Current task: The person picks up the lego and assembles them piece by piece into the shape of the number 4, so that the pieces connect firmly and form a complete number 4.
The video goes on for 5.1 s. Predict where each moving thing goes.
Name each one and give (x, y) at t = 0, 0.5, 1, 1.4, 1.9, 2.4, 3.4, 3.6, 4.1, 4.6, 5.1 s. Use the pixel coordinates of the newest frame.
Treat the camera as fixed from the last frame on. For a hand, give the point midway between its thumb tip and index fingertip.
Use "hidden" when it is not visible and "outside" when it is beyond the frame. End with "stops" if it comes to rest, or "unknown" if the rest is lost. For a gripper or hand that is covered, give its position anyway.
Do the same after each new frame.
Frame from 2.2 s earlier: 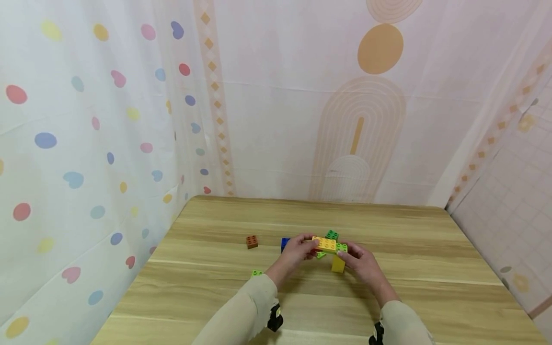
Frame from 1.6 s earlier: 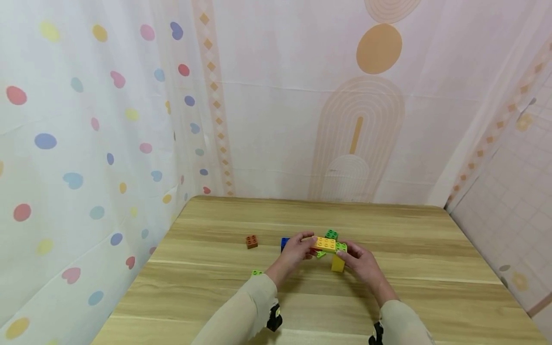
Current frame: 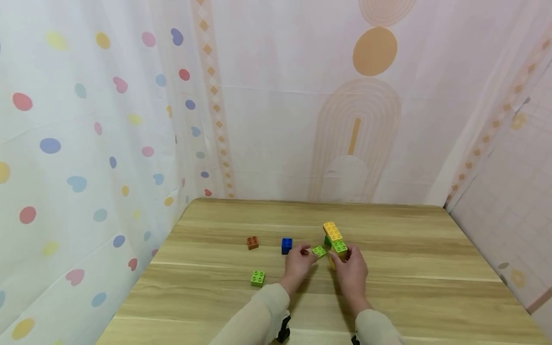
yellow and lime lego assembly: (336, 242) (338, 241) (338, 241) (337, 241) (336, 241) (333, 242) (327, 244) (326, 244) (328, 249) (330, 256) (330, 258)
flat lime green lego piece: (318, 251) (319, 251) (319, 251) (319, 251) (316, 251) (309, 249) (298, 233) (300, 233) (315, 235) (329, 238) (333, 242)
left hand: (302, 251) (304, 250) (305, 251) (306, 253) (305, 254) (297, 251) (286, 234) (287, 234) (302, 236) (316, 239) (319, 242)

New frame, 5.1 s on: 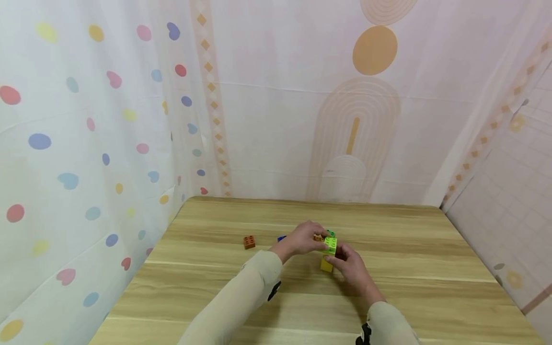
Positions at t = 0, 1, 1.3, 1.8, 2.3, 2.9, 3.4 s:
yellow and lime lego assembly: (327, 258) (326, 259) (326, 259) (325, 255) (321, 249) stops
left hand: (317, 242) (316, 245) (316, 246) (314, 244) (294, 238) (292, 236) (294, 242)

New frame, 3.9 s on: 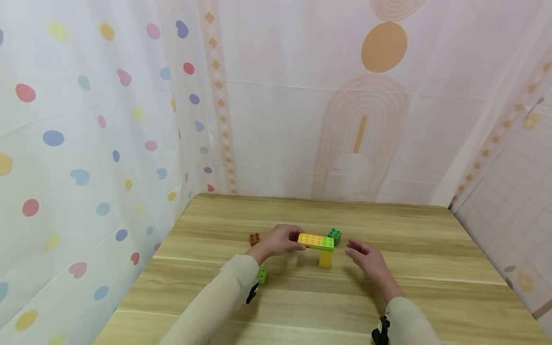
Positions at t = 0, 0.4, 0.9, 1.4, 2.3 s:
right hand: (335, 242) (337, 233) (325, 232) (324, 234) (325, 224)

